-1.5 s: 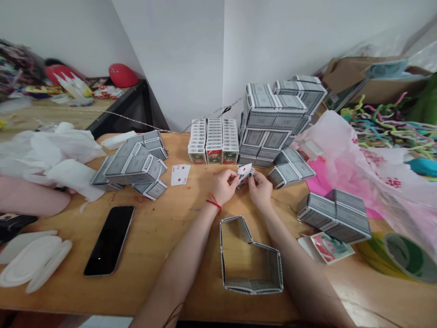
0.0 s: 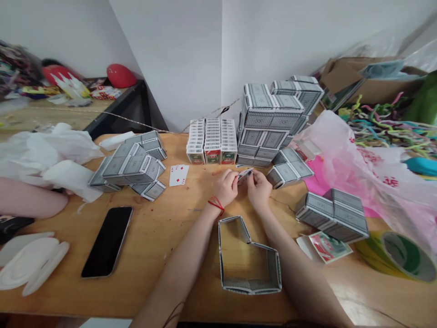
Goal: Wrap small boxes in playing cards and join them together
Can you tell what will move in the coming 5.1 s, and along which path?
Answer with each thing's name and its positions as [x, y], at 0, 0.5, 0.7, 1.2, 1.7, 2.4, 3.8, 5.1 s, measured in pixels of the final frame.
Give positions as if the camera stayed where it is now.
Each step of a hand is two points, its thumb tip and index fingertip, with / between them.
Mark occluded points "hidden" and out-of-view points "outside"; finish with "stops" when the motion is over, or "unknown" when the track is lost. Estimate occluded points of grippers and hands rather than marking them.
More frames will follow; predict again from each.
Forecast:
left hand: [237, 178]/[240, 177] [234, 178]/[238, 178] [235, 178]/[238, 178] [229, 175]/[232, 176] [230, 174]/[232, 174] [235, 176]/[236, 175] [232, 175]/[232, 176] [239, 178]/[238, 174]
right hand: [251, 175]/[248, 170] [250, 175]/[246, 172] [249, 175]/[246, 173] [244, 177]/[240, 177] [243, 179]/[239, 179] [248, 178]/[245, 175] [245, 179]/[245, 182] [244, 176]/[244, 175]

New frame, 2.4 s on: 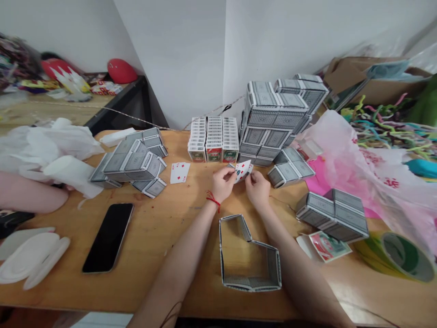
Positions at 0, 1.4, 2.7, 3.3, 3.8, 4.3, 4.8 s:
pair of red diamond playing cards: [242, 170] [241, 170] [241, 168] [242, 175] [237, 174] [237, 176] [235, 178]
right hand: [249, 177]/[246, 173] [247, 178]/[246, 181] [245, 175]/[246, 174] [248, 172]/[247, 173] [246, 173]/[243, 172] [244, 177]/[242, 176] [240, 182]/[236, 181]

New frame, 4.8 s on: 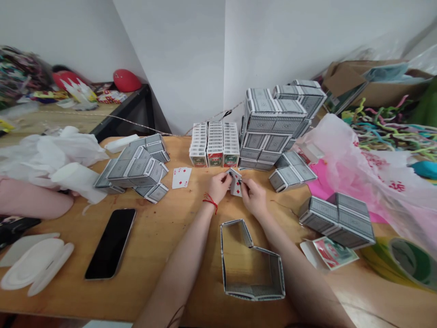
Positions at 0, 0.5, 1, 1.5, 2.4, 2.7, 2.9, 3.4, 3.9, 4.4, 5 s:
pair of red diamond playing cards: [236, 182] [243, 178] [243, 178] [245, 177] [239, 181] [238, 182] [238, 182] [234, 178] [237, 178] stops
left hand: [231, 176]/[232, 181] [237, 183]/[240, 180] [234, 181]/[238, 176] [238, 183]/[239, 175] [236, 178]/[233, 184] [234, 176]/[233, 185] [235, 175]/[231, 187] [229, 172]/[230, 179] [238, 180]/[235, 171] [235, 178]/[240, 177] [230, 183]/[240, 177]
right hand: [241, 186]/[238, 185] [251, 179]/[250, 180] [249, 179]/[250, 187] [251, 177]/[250, 183] [243, 180]/[244, 186] [241, 182]/[243, 187] [242, 181]/[243, 188] [243, 181]/[241, 182] [246, 182]/[242, 180] [251, 182]/[244, 180] [254, 183]/[245, 181]

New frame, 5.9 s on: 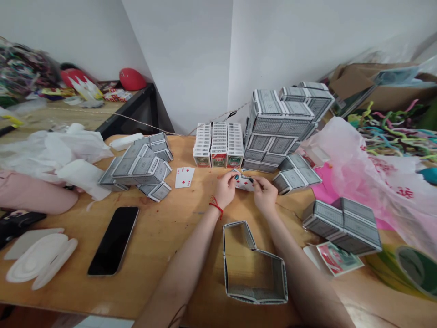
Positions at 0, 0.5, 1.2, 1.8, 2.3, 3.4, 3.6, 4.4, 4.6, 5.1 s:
pair of red diamond playing cards: [244, 183] [239, 176] [242, 179] [243, 182] [244, 185] [244, 189] [243, 188] [238, 187] stops
left hand: [236, 179]/[240, 174] [232, 175]/[227, 170] [234, 176]/[234, 168] [237, 178]/[237, 171] [236, 181]/[239, 176] [237, 181]/[243, 181] [236, 181]/[243, 182] [233, 180]/[241, 181] [234, 181]/[240, 182] [238, 179]/[240, 177]
right hand: [255, 181]/[250, 179] [249, 181]/[248, 174] [251, 181]/[250, 170] [251, 180]/[249, 175] [252, 181]/[252, 180] [251, 184]/[250, 181] [250, 184]/[249, 182] [245, 183]/[244, 183] [243, 187]/[239, 187] [240, 187]/[236, 190]

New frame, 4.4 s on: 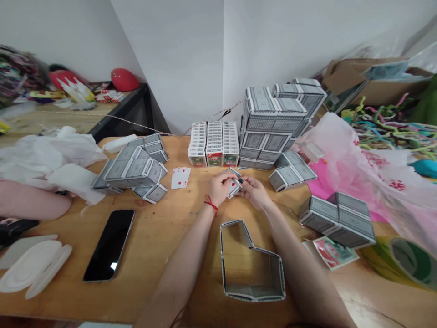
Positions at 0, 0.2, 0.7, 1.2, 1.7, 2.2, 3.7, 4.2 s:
right hand: [241, 182]/[241, 182] [240, 186]/[236, 186] [236, 186]/[232, 189] [237, 187]/[232, 188] [237, 182]/[235, 187] [237, 186]/[234, 186] [247, 183]/[240, 180] [246, 181]/[245, 179]

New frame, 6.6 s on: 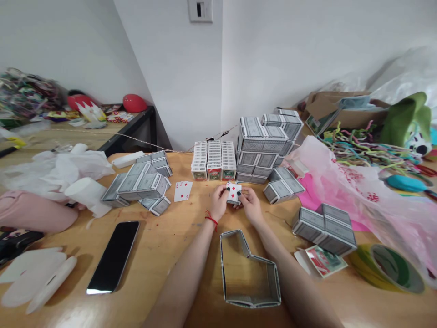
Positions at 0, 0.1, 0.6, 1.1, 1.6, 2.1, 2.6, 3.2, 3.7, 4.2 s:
right hand: [239, 194]/[240, 191] [239, 195]/[241, 191] [234, 196]/[235, 194] [237, 195]/[236, 193] [238, 195]/[236, 195] [239, 194]/[237, 193] [238, 196]/[237, 193] [236, 197]/[236, 196] [238, 198]/[238, 197] [235, 195]/[233, 198]

